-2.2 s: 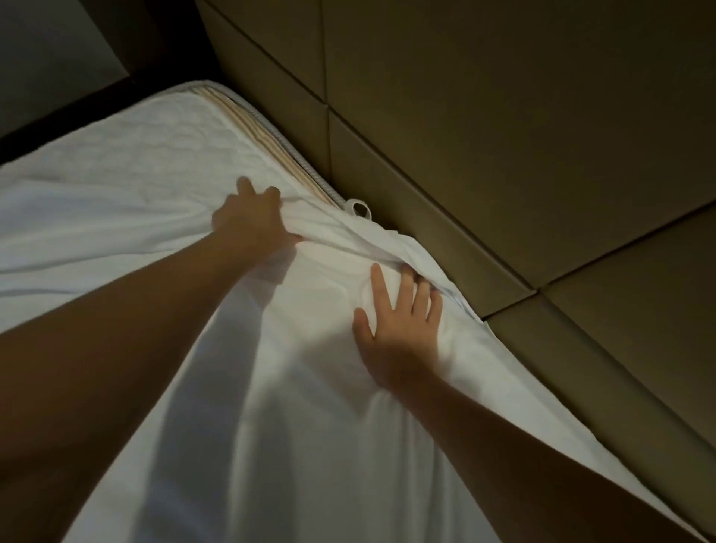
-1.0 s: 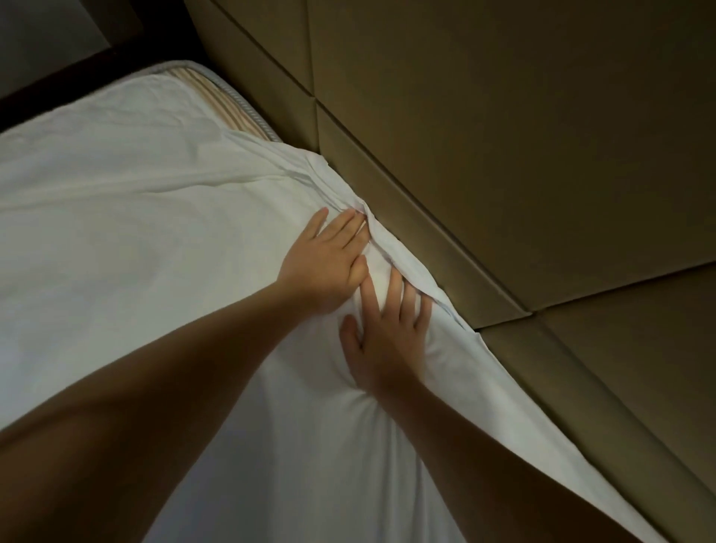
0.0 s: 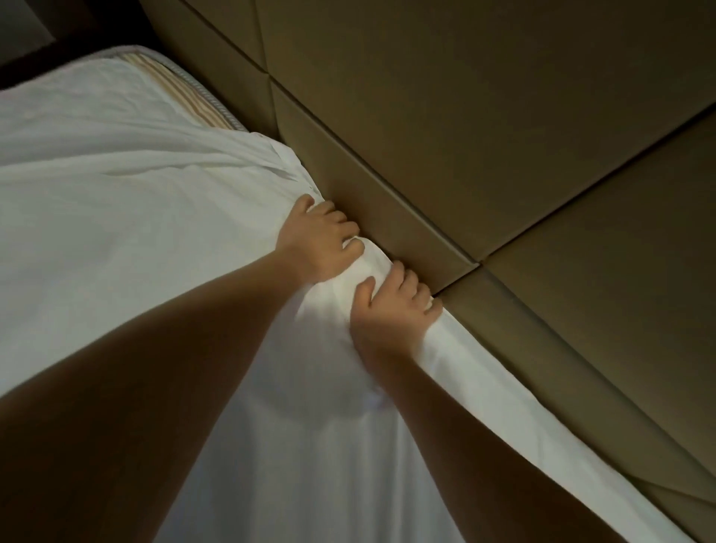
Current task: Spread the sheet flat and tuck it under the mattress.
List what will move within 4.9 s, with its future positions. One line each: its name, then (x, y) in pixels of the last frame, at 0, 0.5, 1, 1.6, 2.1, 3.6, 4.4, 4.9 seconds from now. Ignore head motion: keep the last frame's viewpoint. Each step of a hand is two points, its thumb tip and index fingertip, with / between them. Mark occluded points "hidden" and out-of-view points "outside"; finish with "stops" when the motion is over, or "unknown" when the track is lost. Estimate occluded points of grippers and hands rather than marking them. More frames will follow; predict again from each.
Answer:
white bed sheet: (302, 369) (287, 368) (192, 323) (166, 321) (121, 332) (133, 230) (147, 211) (81, 166)
left hand: (359, 233)/(345, 239) (326, 222)/(330, 220) (179, 200)/(176, 169) (180, 211)/(176, 180) (112, 184)/(99, 178) (153, 105)/(163, 97) (174, 58)/(147, 22) (234, 137)/(222, 144)
right hand: (368, 281)/(382, 281) (350, 280)/(364, 275) (233, 198)/(259, 166) (213, 211)/(222, 178) (226, 218)/(227, 178) (188, 175)/(196, 147) (193, 180)/(200, 142) (193, 180)/(209, 143)

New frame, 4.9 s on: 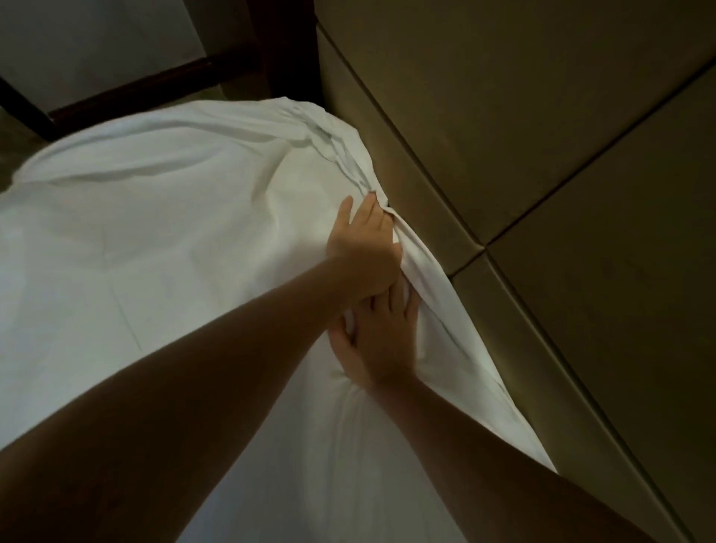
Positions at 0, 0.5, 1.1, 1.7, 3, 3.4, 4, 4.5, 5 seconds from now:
white bed sheet: (224, 269) (234, 271) (256, 335) (280, 312) (324, 392) (324, 387) (333, 411) (315, 433) (274, 337)
left hand: (383, 250)/(363, 245) (397, 231)/(385, 226) (424, 324)/(428, 285) (443, 299)/(423, 292) (504, 426)/(484, 389) (512, 388)/(480, 390) (547, 433)/(509, 417) (349, 291)/(339, 243) (306, 157)/(308, 127)
right hand: (333, 306)/(359, 263) (332, 313)/(343, 278) (427, 359)/(436, 341) (433, 332)/(438, 314) (486, 420)/(492, 402) (510, 452)/(496, 423) (543, 486)/(528, 470) (386, 312)/(398, 268) (348, 281)/(356, 243)

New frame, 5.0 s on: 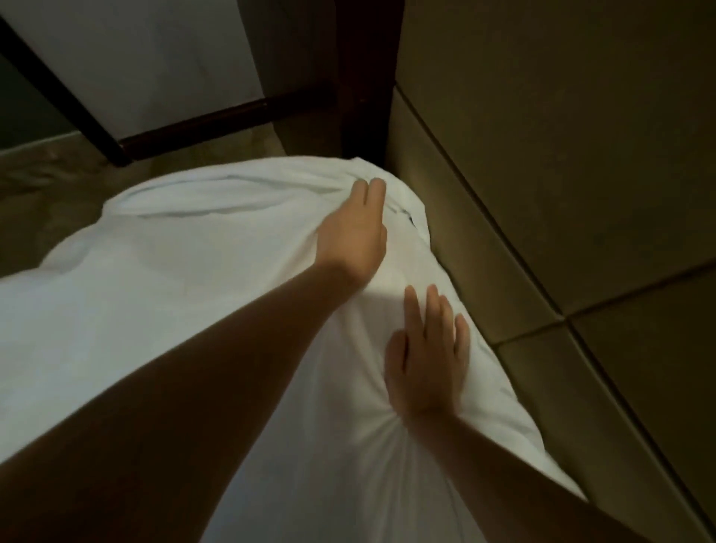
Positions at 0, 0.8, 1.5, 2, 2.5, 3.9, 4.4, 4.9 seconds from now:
white bed sheet: (324, 381) (352, 372) (348, 397) (345, 382) (315, 369) (282, 366) (262, 382) (266, 387)
left hand: (372, 205)/(376, 177) (399, 208)/(392, 193) (432, 228)/(414, 223) (436, 232)/(413, 246) (442, 250)/(422, 257) (308, 178)/(313, 199) unknown

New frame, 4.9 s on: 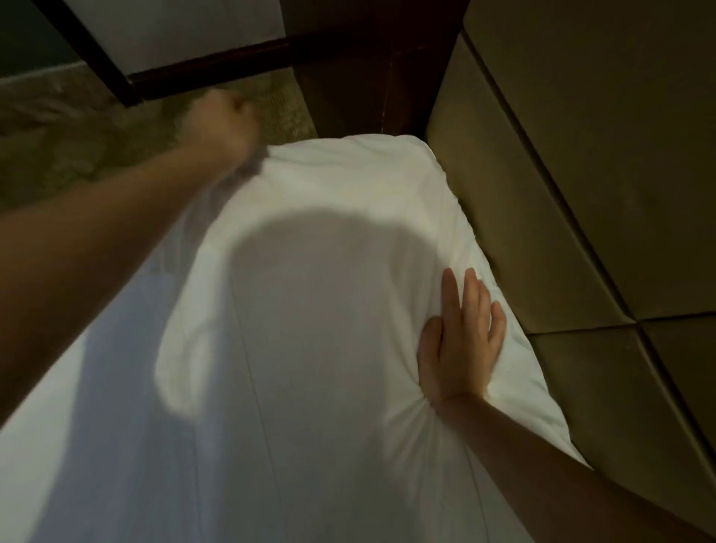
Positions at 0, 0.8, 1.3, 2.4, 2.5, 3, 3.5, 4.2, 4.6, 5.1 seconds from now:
white bed sheet: (291, 358) (361, 338) (364, 359) (342, 411) (341, 414) (370, 434) (418, 525) outside outside outside
left hand: (264, 107)/(265, 124) (439, 150)/(417, 143) (467, 190)/(445, 195) (545, 421)/(549, 378) (545, 423)/(550, 378) (602, 497)/(579, 455) outside outside outside outside
right hand: (442, 312)/(454, 267) (439, 314)/(452, 269) (437, 313)/(451, 269) (540, 431)/(551, 382) (545, 436)/(549, 389) (599, 508)/(577, 460) outside outside outside outside

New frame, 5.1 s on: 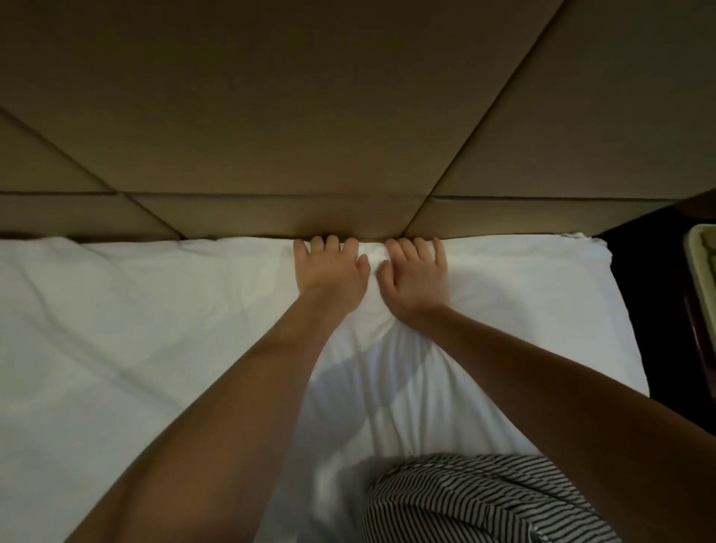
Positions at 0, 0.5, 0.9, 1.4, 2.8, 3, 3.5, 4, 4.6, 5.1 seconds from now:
white bed sheet: (336, 381) (341, 376) (386, 371) (211, 408) (361, 479) (399, 510) outside outside (449, 503) (474, 450)
left hand: (360, 249)/(349, 241) (354, 254)/(346, 240) (386, 258)/(387, 229) (322, 321)/(311, 293) (505, 404)/(485, 367) (521, 415)/(499, 373) (610, 451)/(558, 414) (665, 516)/(623, 463) (651, 440)/(596, 401) (637, 339)/(603, 301)
right hand: (385, 261)/(390, 252) (383, 259)/(386, 246) (472, 249)/(465, 242) (376, 310)/(368, 261) (551, 371)/(530, 324) (606, 361)/(624, 347) (644, 348)/(638, 355) (674, 362)/(676, 350) (603, 286)/(601, 269) (627, 245)/(618, 249)

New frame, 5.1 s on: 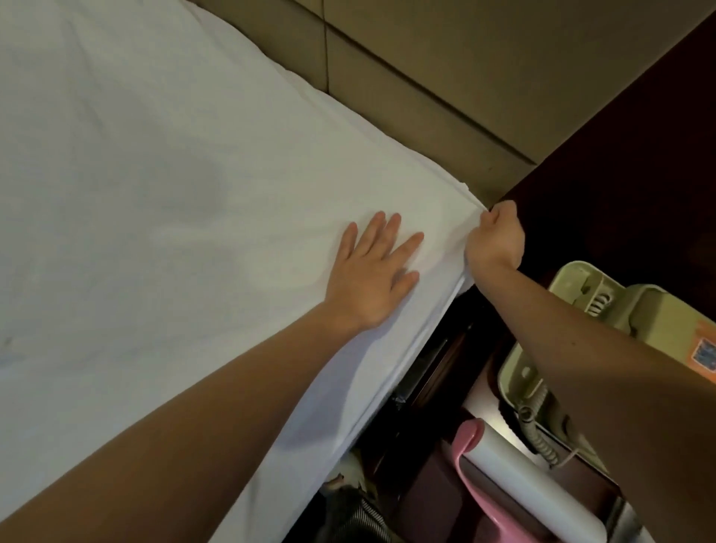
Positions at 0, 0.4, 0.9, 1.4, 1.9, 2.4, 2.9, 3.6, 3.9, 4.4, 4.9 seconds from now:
white bed sheet: (224, 235) (191, 242) (86, 321) outside outside outside outside (14, 440) (65, 376) (136, 319) (195, 273)
left hand: (418, 266)/(420, 225) (408, 315)/(417, 291) (263, 482)/(286, 450) outside outside outside outside outside (254, 421)/(253, 379) (330, 418)/(344, 384) (375, 285)/(381, 244)
right hand: (493, 217)/(485, 218) (479, 225)/(478, 228) (220, 414)/(211, 383) outside outside outside outside (341, 466)/(335, 501) (382, 341)/(403, 346) (427, 335)/(411, 357) (454, 250)/(442, 269)

